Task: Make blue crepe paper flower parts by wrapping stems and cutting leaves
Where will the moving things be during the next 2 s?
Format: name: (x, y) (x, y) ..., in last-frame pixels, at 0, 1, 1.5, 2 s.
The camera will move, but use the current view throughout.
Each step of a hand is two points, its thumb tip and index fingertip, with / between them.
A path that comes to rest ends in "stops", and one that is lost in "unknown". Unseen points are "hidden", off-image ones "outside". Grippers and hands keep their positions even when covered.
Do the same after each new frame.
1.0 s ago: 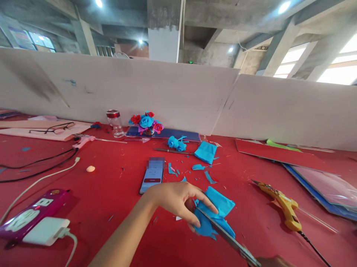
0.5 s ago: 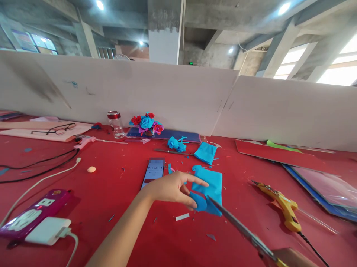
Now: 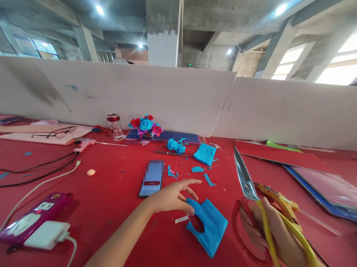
scissors with yellow and red handles: (257, 202) (222, 190) (210, 199) (206, 199)
small blue crepe paper leaf piece: hidden (197, 187) (186, 169) (184, 169)
left hand: (195, 215)/(202, 184) (199, 186)/(196, 188) (189, 169)/(183, 174) (187, 168)/(182, 174)
right hand: (247, 193)/(244, 220) (206, 190)/(210, 198) (205, 214)/(200, 200) (200, 205)/(198, 204)

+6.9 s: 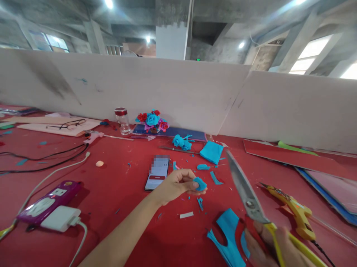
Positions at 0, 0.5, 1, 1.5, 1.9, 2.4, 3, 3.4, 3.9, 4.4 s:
scissors with yellow and red handles: hidden (246, 189) (234, 196) (238, 196) (238, 197) (239, 198) (239, 200) (241, 198) (242, 200) (243, 200)
small blue crepe paper leaf piece: (200, 185) (203, 197) (209, 208) (208, 208) (210, 209) (210, 209) (210, 209) (211, 211) stops
left hand: (201, 184)/(198, 186) (202, 194)/(200, 192) (207, 205)/(205, 201) (206, 206)/(206, 202) (207, 207)/(206, 203) (207, 207)/(205, 202) (209, 209)/(205, 204) stops

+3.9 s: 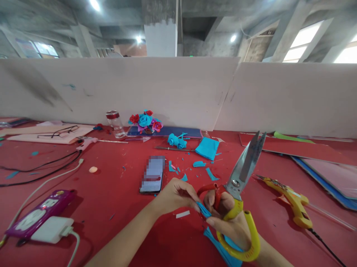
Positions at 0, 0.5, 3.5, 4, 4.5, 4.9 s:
scissors with yellow and red handles: (234, 196) (235, 196) hidden (247, 214) (243, 177) (230, 192)
small blue crepe paper leaf piece: (204, 211) (204, 211) (196, 192) (195, 190) (193, 196) (206, 214)
left hand: (202, 208)/(200, 204) (202, 208)/(200, 204) (198, 196)/(193, 190) (195, 192)/(190, 187) (194, 192)/(191, 188) (201, 207)/(203, 204)

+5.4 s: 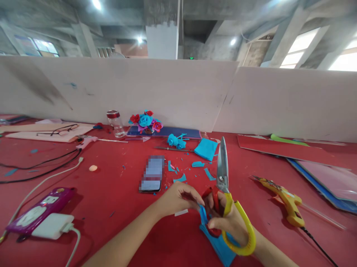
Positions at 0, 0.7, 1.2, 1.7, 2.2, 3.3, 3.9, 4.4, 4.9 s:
scissors with yellow and red handles: (225, 196) (228, 199) (253, 178) (249, 177) (248, 177) (245, 178) (237, 182) (240, 183) (235, 185)
notched blue crepe paper sheet: (222, 245) (222, 245) (222, 245) (222, 245) (222, 245) (212, 240) (211, 188) (212, 193) (205, 180)
small blue crepe paper leaf piece: (203, 215) (205, 217) (182, 174) (193, 174) (189, 170) (189, 170) (189, 170) (189, 170) hidden
left hand: (200, 209)/(204, 206) (206, 208)/(206, 212) (182, 177)/(184, 176) (194, 170)/(192, 168) (206, 198)/(202, 182) (206, 233)/(212, 223) (205, 188)/(198, 170) (205, 190)/(208, 187) (206, 186)/(196, 165)
right hand: (206, 224)/(215, 211) (206, 226)/(216, 216) (232, 179)/(238, 188) (231, 178)/(235, 186) (233, 176)/(235, 185) (230, 179)/(231, 186) (218, 187)/(225, 194) (223, 183)/(229, 193) (214, 187)/(224, 197)

